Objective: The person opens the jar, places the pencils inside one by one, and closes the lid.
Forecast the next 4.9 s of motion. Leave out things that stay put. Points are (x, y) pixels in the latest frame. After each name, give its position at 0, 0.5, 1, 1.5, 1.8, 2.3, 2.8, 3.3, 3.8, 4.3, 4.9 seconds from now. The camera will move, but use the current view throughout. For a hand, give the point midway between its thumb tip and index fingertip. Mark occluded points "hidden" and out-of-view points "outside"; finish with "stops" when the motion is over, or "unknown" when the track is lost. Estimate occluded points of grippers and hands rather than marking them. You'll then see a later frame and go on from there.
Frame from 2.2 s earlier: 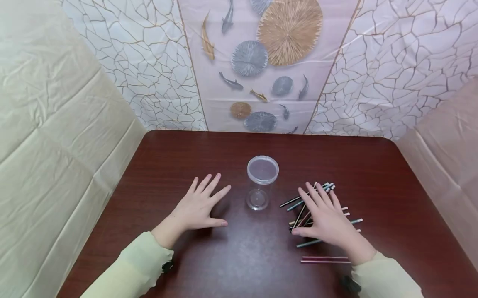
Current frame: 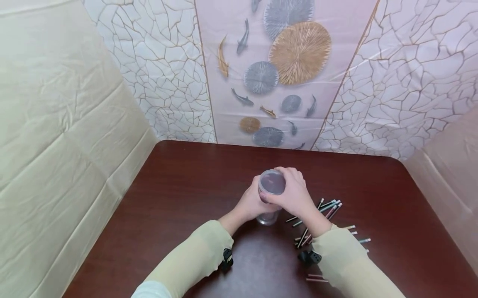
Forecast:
right hand: (272, 181) (272, 183) (277, 178) (274, 186) (274, 187) (282, 181) (276, 184) (281, 182) (280, 182) (278, 185) (278, 181)

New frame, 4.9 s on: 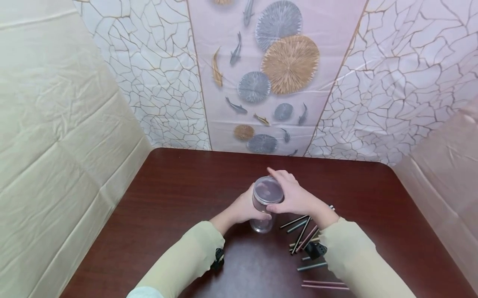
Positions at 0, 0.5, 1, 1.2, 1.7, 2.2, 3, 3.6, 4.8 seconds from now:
clear round jar lid: (268, 190) (267, 189) (268, 189) (268, 189) (280, 180) (302, 188) (290, 235) (269, 267) (265, 274)
right hand: (272, 186) (271, 191) (269, 190) (270, 190) (282, 181) (304, 189) (292, 236) (272, 269) (269, 276)

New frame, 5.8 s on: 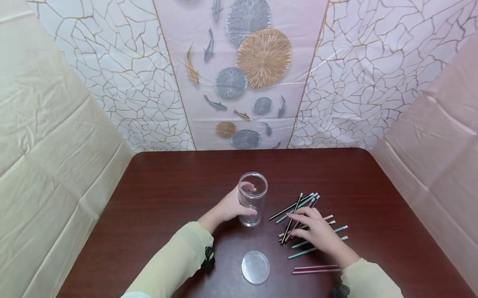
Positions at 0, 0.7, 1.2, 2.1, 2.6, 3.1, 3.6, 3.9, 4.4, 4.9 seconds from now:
black striped pencil: (292, 219) (292, 219) (292, 219) (291, 220) (289, 221) (292, 199) (292, 185) (293, 176) (297, 157) (281, 163)
right hand: (293, 224) (296, 217) (294, 217) (292, 219) (292, 222) (295, 200) (295, 186) (297, 176) (299, 156) (283, 161)

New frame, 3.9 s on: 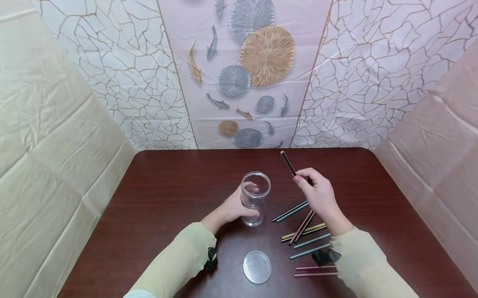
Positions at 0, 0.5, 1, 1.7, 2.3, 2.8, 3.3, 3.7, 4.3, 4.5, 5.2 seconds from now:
black striped pencil: (296, 175) (300, 156) (284, 162) (269, 182) (255, 196) stops
right hand: (299, 176) (302, 155) (286, 160) (279, 171) (276, 171) (286, 173) (297, 182) (304, 191) (308, 210) (309, 216) (306, 227)

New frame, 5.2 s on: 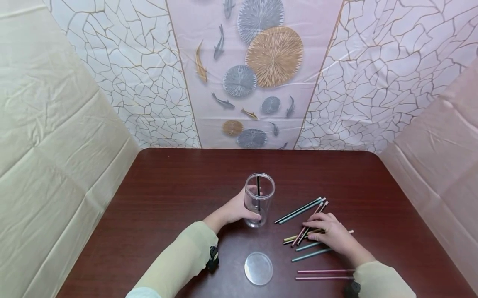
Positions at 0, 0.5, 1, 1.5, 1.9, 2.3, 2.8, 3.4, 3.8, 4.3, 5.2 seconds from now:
black striped pencil: (312, 223) (314, 228) (318, 217) (323, 201) (318, 192) (317, 183) (312, 174) (310, 167) (293, 175) (282, 184) (265, 199)
red striped pencil: (308, 223) (311, 228) (301, 217) stops
right hand: (309, 230) (309, 230) (310, 216) (316, 194) (317, 184) (320, 171) (326, 164) (325, 158) (305, 165) (296, 172) (292, 183)

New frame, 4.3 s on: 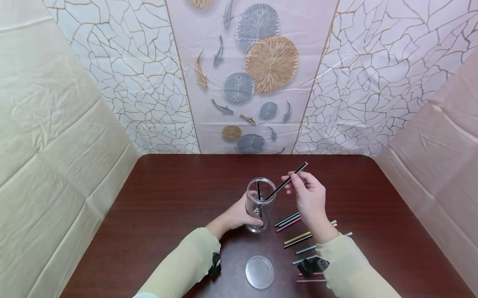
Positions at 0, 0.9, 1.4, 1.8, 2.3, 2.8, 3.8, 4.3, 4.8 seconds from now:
black striped pencil: (281, 186) (264, 202) stops
black striped pencil: (297, 214) (297, 214) (297, 214) (297, 214) (297, 214) (297, 214) (298, 215) (300, 206) (314, 189)
right hand: (294, 174) (290, 185) (298, 192) (294, 198) (291, 206) (289, 213) (293, 220) (298, 206) (315, 180)

